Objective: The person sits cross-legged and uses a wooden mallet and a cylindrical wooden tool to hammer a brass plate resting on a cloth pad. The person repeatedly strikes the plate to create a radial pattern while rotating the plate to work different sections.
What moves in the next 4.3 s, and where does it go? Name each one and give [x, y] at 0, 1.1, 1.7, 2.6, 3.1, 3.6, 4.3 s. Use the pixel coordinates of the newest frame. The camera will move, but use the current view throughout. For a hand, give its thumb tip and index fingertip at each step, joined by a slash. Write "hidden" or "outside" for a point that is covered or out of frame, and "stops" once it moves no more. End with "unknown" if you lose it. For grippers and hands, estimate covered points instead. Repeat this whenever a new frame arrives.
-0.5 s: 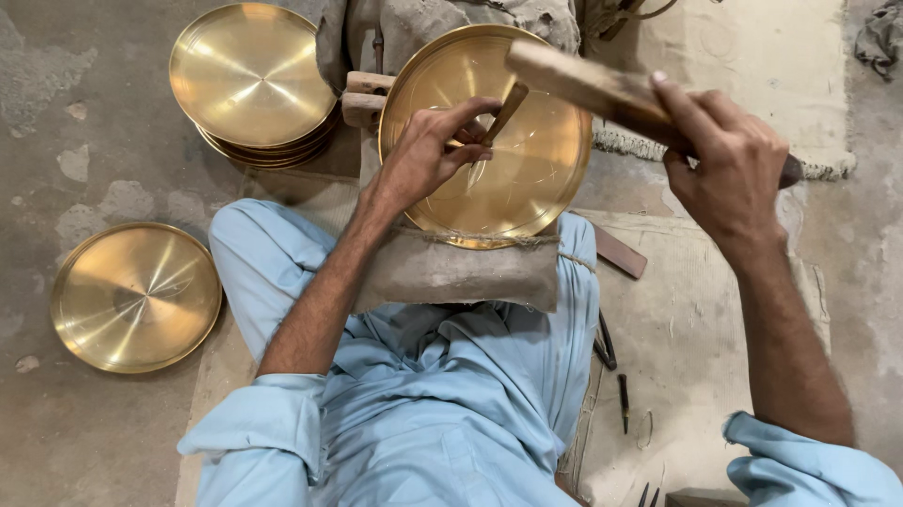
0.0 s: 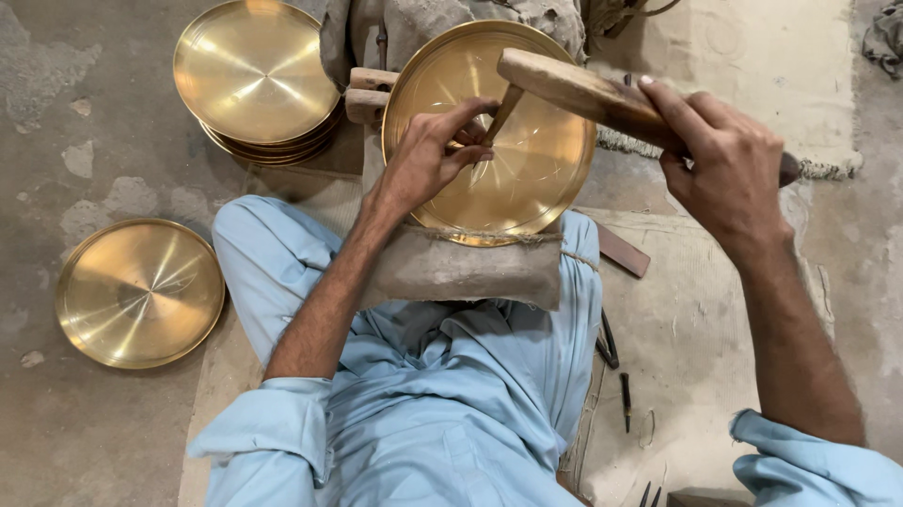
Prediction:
long wooden mallet: [642, 113] [633, 106] [638, 101] [641, 91] [629, 97] [650, 57] [656, 53]
small cylindrical punch tool: [501, 115] [493, 118] [490, 120] [474, 130] [469, 132] [470, 138] [466, 140]
left hand: [493, 150]/[503, 100] [488, 157]/[491, 108] [487, 161]/[486, 112] [485, 168]/[476, 124] [481, 169]/[467, 126] [481, 171]/[470, 132] [481, 172]/[464, 136]
right hand: [668, 137]/[660, 87] [663, 127]/[664, 68] [666, 121]/[659, 87] [663, 106]/[641, 62] [658, 110]/[641, 52] [674, 89]/[667, 21] [653, 91]/[628, 48]

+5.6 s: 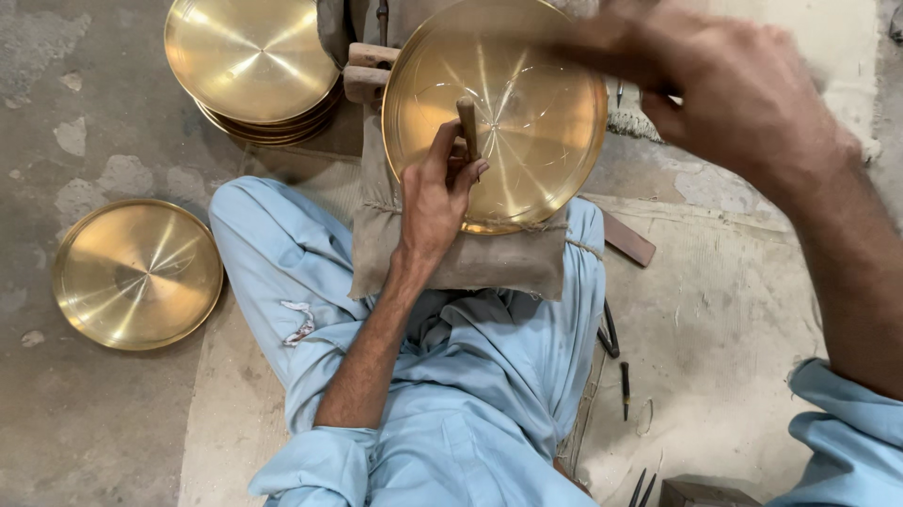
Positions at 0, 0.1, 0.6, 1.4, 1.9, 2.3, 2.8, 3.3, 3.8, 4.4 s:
long wooden mallet: [614, 51] [640, 55] [636, 69] [632, 69] [611, 69] [590, 60] [614, 78] [595, 62] [560, 36] [575, 46]
small cylindrical punch tool: [470, 131] [469, 130] [468, 137] [470, 142] [467, 140] [465, 142] [465, 153] stops
left hand: [483, 162]/[467, 124] [484, 162]/[469, 125] [486, 165]/[466, 130] [484, 170]/[468, 132] [486, 168]/[465, 137] [488, 169]/[465, 144] [486, 173]/[462, 145] [486, 174]/[461, 152] [486, 174]/[456, 144] [491, 179]/[462, 151]
right hand: [650, 66]/[628, 27] [657, 60]/[619, 29] [656, 74]/[626, 28] [660, 74]/[609, 32] [640, 69]/[606, 28] [620, 67]/[578, 14] [625, 75]/[580, 46] [622, 73]/[579, 26] [616, 70]/[575, 15] [630, 61]/[590, 29]

